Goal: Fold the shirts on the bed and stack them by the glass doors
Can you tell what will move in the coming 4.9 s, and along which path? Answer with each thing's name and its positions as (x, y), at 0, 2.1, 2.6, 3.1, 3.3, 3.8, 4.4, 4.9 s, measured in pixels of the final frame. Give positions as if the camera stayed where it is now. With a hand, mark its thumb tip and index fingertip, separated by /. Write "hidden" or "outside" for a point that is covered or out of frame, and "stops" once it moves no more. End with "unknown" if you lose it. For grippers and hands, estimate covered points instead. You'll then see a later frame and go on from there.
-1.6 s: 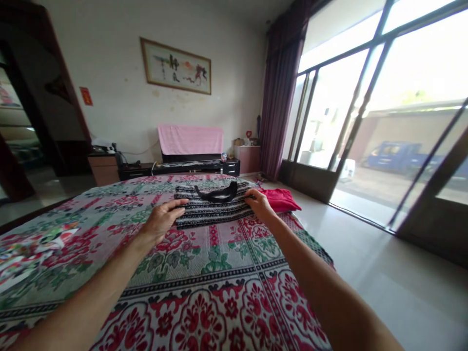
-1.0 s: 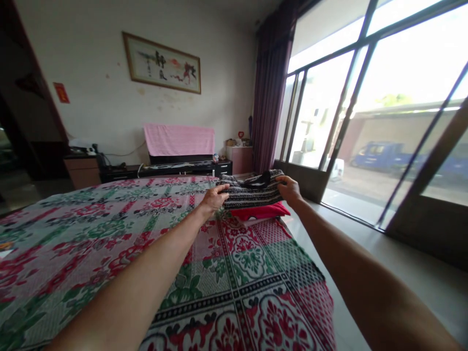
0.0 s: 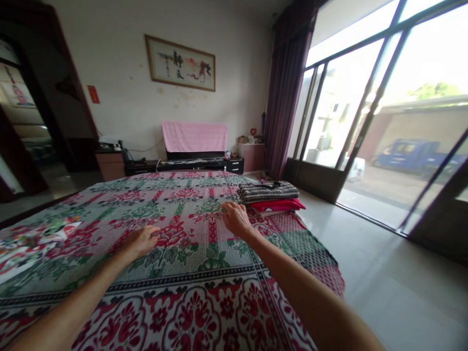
white shirt with colorful cartoon print: (31, 247) (31, 247) (31, 247) (31, 247) (31, 247) (31, 247) (143, 245) (134, 241)
left hand: (158, 236)/(162, 232) (240, 202)/(237, 201) (249, 194)/(246, 195) (256, 193)/(253, 184) (256, 199)/(253, 193) (218, 204)/(217, 200) (116, 238)/(118, 227) (114, 250)/(116, 250)
right hand: (226, 214)/(221, 208) (286, 192)/(290, 190) unknown

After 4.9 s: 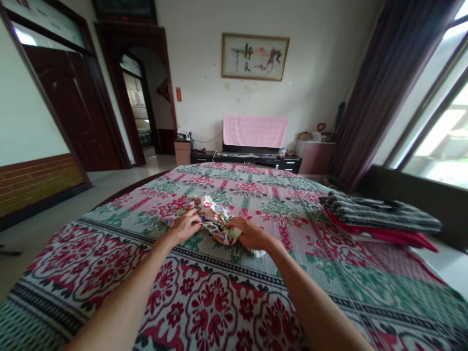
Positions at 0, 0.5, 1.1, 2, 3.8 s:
white shirt with colorful cartoon print: (214, 223) (221, 218) (215, 236) (212, 176) (228, 199)
left hand: (201, 226)/(201, 226) (191, 188)/(191, 191) (196, 225)/(193, 222) (151, 129)/(153, 134) unknown
right hand: (238, 239)/(224, 228) (256, 213)/(257, 219) (257, 230)/(251, 221) (285, 136)/(276, 137) (291, 171)/(291, 173)

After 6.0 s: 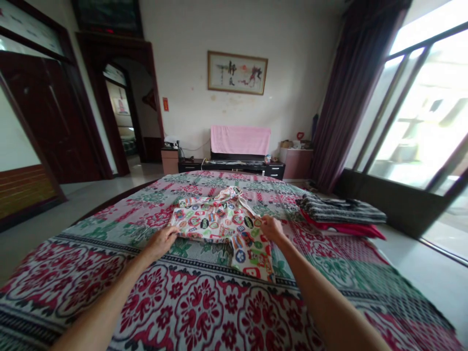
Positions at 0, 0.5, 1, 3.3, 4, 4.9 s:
white shirt with colorful cartoon print: (223, 224) (218, 231) (218, 236) (213, 236) (215, 221) (216, 222)
left hand: (175, 233)/(179, 234) (173, 225)/(169, 232) unknown
right hand: (262, 224)/(260, 222) (267, 239)/(271, 242) (253, 215)/(254, 217) (262, 267)/(262, 273) (249, 211)/(246, 211) (252, 247)/(249, 243)

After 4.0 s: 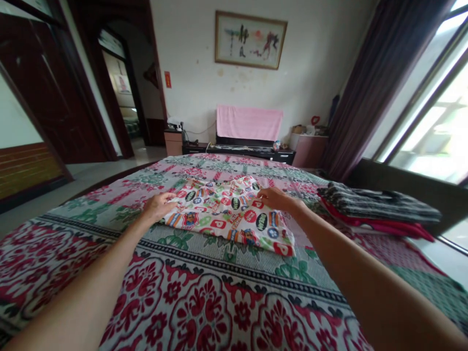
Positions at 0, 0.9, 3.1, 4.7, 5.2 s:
white shirt with colorful cartoon print: (222, 210) (222, 211) (228, 240) (223, 231) (229, 233)
right hand: (262, 199)/(257, 200) (266, 243)/(263, 237) (262, 195)/(260, 191) (267, 223)/(261, 222) (270, 190)/(269, 187)

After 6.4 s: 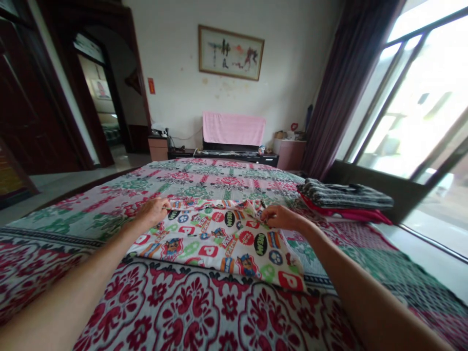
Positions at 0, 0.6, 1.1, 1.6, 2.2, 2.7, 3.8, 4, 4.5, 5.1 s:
left hand: (163, 208)/(169, 207) (163, 207)/(169, 206) (160, 206)/(167, 207) (177, 211)/(180, 212) (169, 211)/(171, 211) unknown
right hand: (269, 220)/(262, 219) (253, 209)/(248, 212) (250, 217)/(254, 225) (257, 215)/(255, 213) (246, 224)/(237, 223) (246, 229)/(244, 229) (253, 256)/(246, 245) stops

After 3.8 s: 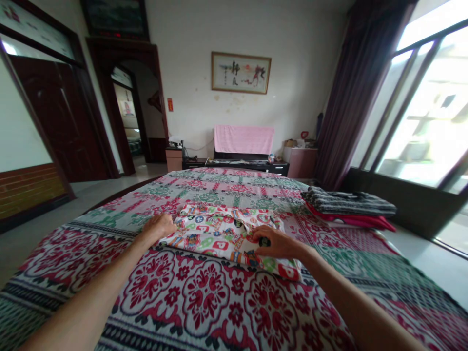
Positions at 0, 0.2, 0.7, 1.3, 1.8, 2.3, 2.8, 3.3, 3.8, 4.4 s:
white shirt with colorful cartoon print: (223, 236) (222, 234) (223, 234) (223, 235) (223, 236) (224, 233) (229, 234) (231, 235) (248, 237) (240, 238)
left hand: (175, 228)/(170, 233) (175, 228)/(171, 231) (176, 228)/(170, 233) (175, 229)/(168, 234) (178, 228)/(168, 233) (173, 237)/(167, 239) (169, 232)/(167, 234) (203, 227)/(201, 229) (231, 242)/(226, 248) (206, 241)/(194, 248)
right hand: (258, 252)/(253, 243) (257, 252)/(253, 243) (259, 253)/(253, 243) (259, 252)/(252, 243) (258, 238)/(252, 237) (193, 206)/(190, 206) (189, 201)/(188, 204) (217, 192)/(216, 196) (237, 208)/(233, 209) (218, 208)/(218, 210)

